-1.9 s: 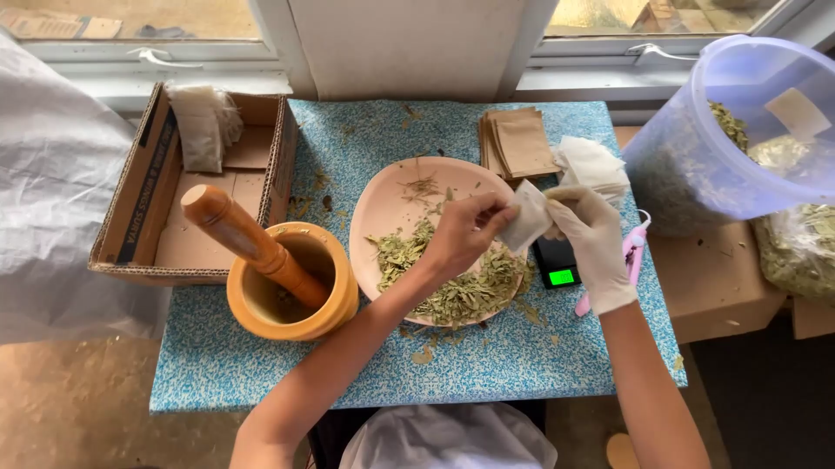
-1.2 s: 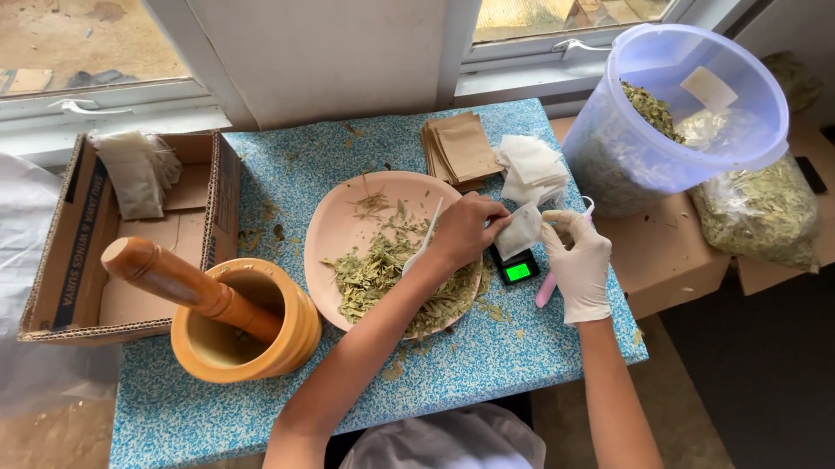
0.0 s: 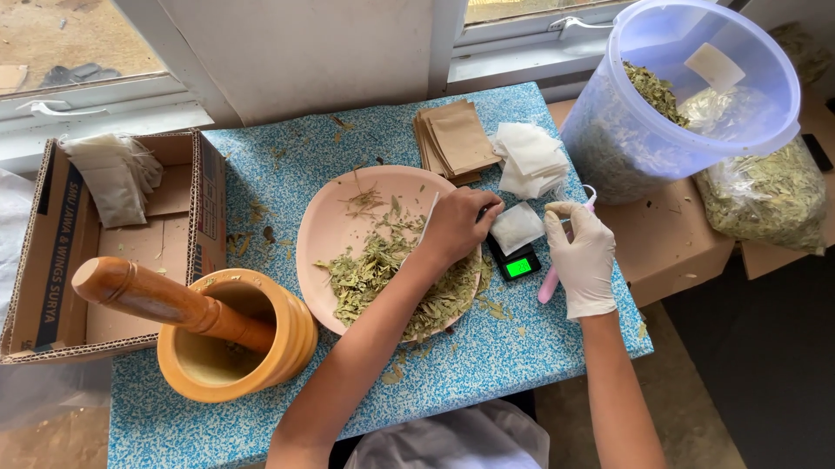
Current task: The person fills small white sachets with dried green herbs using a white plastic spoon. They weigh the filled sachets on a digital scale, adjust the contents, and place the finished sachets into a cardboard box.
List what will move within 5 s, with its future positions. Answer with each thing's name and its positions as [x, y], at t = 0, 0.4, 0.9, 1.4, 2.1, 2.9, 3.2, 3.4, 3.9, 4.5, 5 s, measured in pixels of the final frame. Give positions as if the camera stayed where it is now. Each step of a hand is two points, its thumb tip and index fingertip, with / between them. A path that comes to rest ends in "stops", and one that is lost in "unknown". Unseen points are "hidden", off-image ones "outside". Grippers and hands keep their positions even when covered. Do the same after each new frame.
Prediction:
white sachet filled with herbs: [517, 227] [517, 227] [517, 227] [521, 229] [398, 215] [384, 232] [388, 235] [388, 234] [375, 229] [381, 198] [386, 206]
white plastic spoon: [427, 227] [427, 227] [427, 227] [427, 227] [417, 254] [429, 188] [426, 194] [422, 193] [422, 206] [422, 192] [424, 202]
left hand: [499, 207]/[499, 205] [500, 207]/[500, 205] [500, 206]/[500, 205] [514, 204]/[519, 199] [389, 225]/[385, 233] [384, 229]/[377, 234] [389, 229]/[385, 224] [386, 227]/[386, 221] [381, 223]/[371, 209] [365, 215]/[368, 201] [369, 215]/[376, 207]
right hand: [550, 216]/[551, 209] [550, 217]/[550, 211] [539, 222]/[544, 198] [547, 225]/[549, 206] [427, 233]/[412, 239] [466, 180]/[458, 172] [464, 183]/[445, 176] [468, 182]/[449, 176] [450, 196]/[433, 193] [452, 190]/[435, 184] [445, 198]/[429, 189]

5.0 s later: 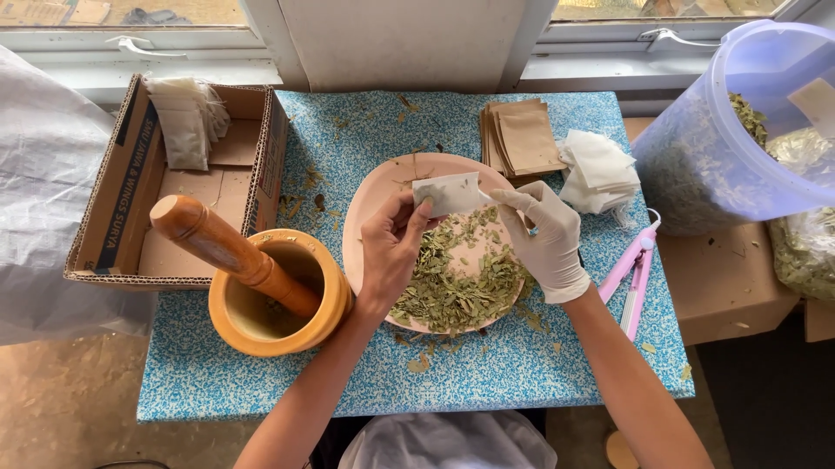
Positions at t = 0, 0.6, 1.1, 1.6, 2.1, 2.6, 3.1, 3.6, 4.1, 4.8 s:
white sachet filled with herbs: [446, 194] [448, 202] [437, 203] [433, 199] [403, 190] [448, 178] [471, 217] [476, 223] [486, 231] [479, 252]
white plastic spoon: [485, 197] [482, 204] [476, 209] [474, 203] [476, 193] [459, 230] [451, 238] stops
left hand: [429, 201]/[435, 193] [431, 201]/[436, 200] [418, 198]/[427, 196] [415, 194]/[422, 195] [376, 192]/[391, 193] [442, 215]/[441, 203] [468, 225]/[477, 223] [463, 240]/[469, 241] [472, 237]/[480, 240] [477, 240]/[471, 243]
right hand: [507, 197]/[493, 185] [496, 203]/[482, 193] [488, 207]/[478, 196] [494, 206]/[484, 192] [501, 199]/[493, 186] [483, 215]/[478, 199] [504, 212]/[501, 210] [500, 213]/[499, 210] [502, 212]/[500, 213] [485, 225]/[483, 221]

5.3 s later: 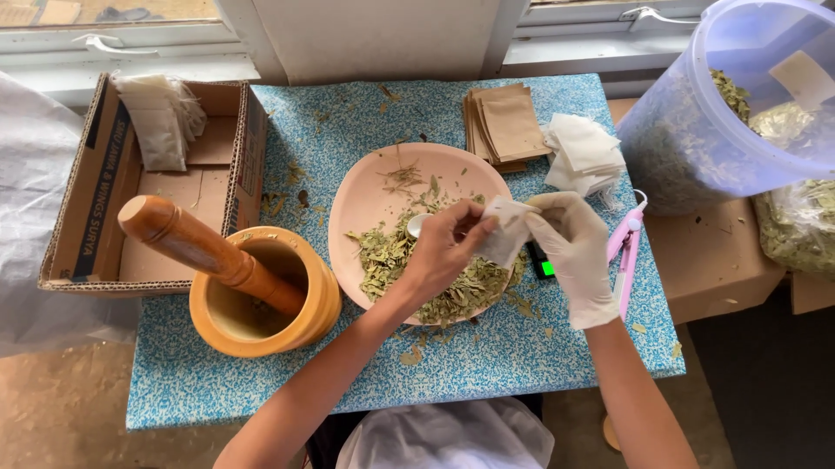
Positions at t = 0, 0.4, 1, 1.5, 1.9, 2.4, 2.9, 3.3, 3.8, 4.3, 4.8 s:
white sachet filled with herbs: [504, 231] [561, 221] [559, 222] [559, 222] [559, 222] [556, 225] [580, 195] [564, 173] [386, 132] [207, 162] [193, 152]
left hand: [493, 223]/[493, 228] [559, 204]/[554, 205] [548, 199]/[547, 194] [546, 199]/[545, 197] [546, 199]/[545, 197] [549, 203]/[548, 199] [578, 195]/[560, 198] [567, 161]/[543, 171] [373, 115]/[366, 118] [200, 149]/[194, 158] [175, 148]/[178, 140]
right hand: [524, 211]/[531, 199] [584, 227]/[592, 207] [601, 218]/[601, 210] [598, 219]/[597, 212] [597, 219]/[596, 214] [576, 225]/[583, 200] [602, 187]/[615, 155] [576, 171]/[574, 177] [403, 131]/[409, 130] [209, 131]/[201, 122] [189, 140]/[181, 133]

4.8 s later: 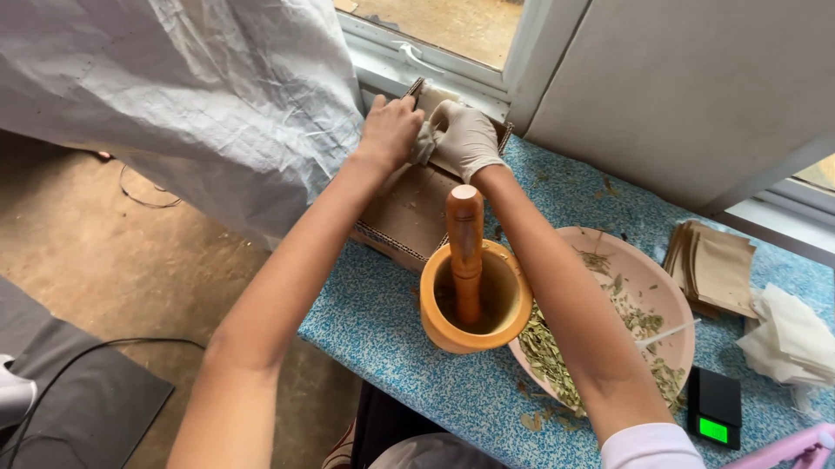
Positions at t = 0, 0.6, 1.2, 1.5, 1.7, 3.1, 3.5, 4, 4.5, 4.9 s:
white sachet filled with herbs: [424, 141] [420, 130] [420, 126] [419, 121] [418, 115] [422, 109] [425, 112] [425, 111] [431, 112] [436, 114]
left hand: [410, 131]/[416, 127] [413, 94]/[410, 104] [411, 144]/[404, 149] [407, 146]/[404, 146] [406, 144]/[405, 144] [411, 140]/[407, 136] [411, 139]/[411, 127] [413, 138]/[413, 124] [444, 119]/[432, 114] [448, 86]/[426, 120]
right hand: [433, 133]/[429, 124] [439, 114]/[423, 116] [450, 116]/[448, 112] [439, 137]/[425, 136] [441, 133]/[425, 130] [442, 126]/[425, 123] [448, 124]/[432, 125] [448, 123]/[435, 125] [459, 100]/[443, 106] [509, 146]/[490, 133]

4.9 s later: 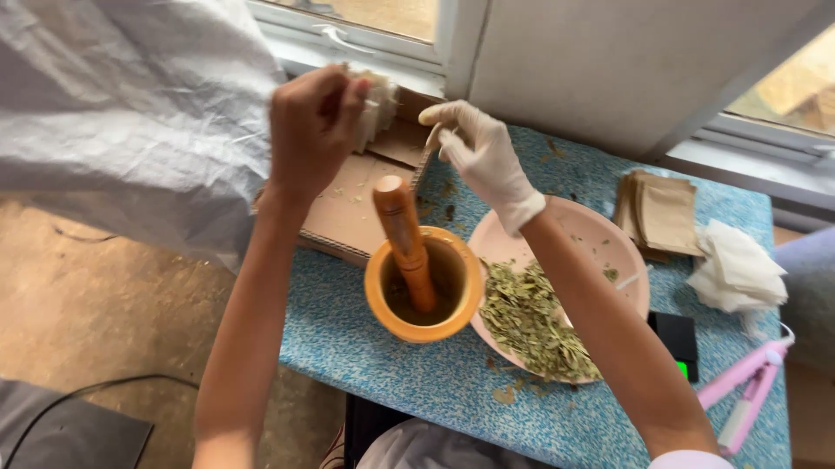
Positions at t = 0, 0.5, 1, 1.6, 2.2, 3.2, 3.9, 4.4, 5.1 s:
empty white sachet: hidden hidden hidden [741, 243] [758, 238] [625, 240] [616, 245] [616, 251] [609, 257]
left hand: [365, 78]/[351, 115] [686, 447]/[610, 432] [636, 256]/[652, 235] [683, 277]/[737, 256] [684, 277]/[731, 261] [607, 240]/[593, 248] [597, 253]/[585, 200] [605, 244]/[600, 249] [617, 264]/[593, 265]
right hand: [442, 133]/[421, 122] [602, 282]/[594, 270] [669, 258]/[671, 231] [726, 268]/[734, 259] [785, 247]/[790, 233] [620, 254]/[662, 224] [634, 256]/[626, 253] [622, 260]/[661, 235] [624, 263]/[624, 240]

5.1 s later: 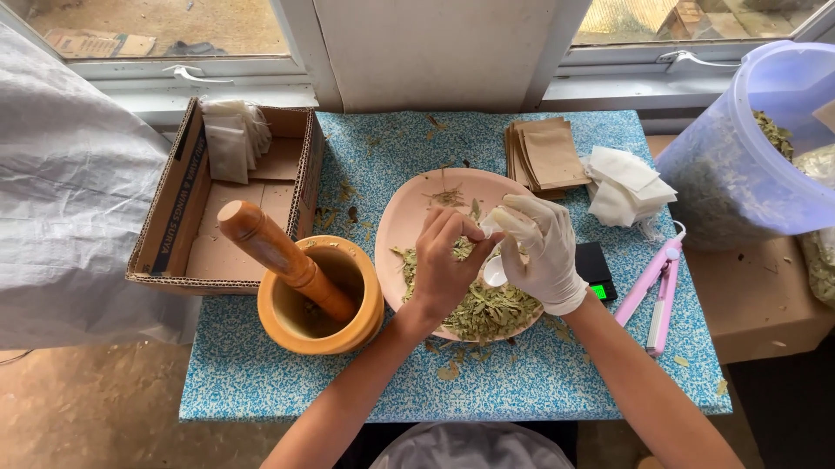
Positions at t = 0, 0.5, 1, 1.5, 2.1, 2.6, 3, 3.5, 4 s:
white plastic spoon: [498, 266] [498, 266] [498, 266] [498, 266] [498, 266] [509, 257] [506, 237] [503, 220] [536, 204]
empty white sachet: [491, 228] [489, 239] [488, 236] [497, 218] [494, 222] [454, 212] [425, 205] stops
left hand: [499, 232]/[478, 240] [493, 232]/[484, 233] [489, 225]/[492, 235] [470, 222]/[487, 188] [498, 234]/[496, 203] [471, 214]/[452, 189] [442, 202]/[415, 181] stops
right hand: [509, 227]/[496, 209] [486, 247]/[489, 235] [477, 253]/[474, 241] [510, 238]/[483, 217] [497, 228]/[484, 209] [535, 245]/[519, 234] [527, 239]/[523, 230] [521, 224]/[523, 212] [574, 176]/[564, 179]

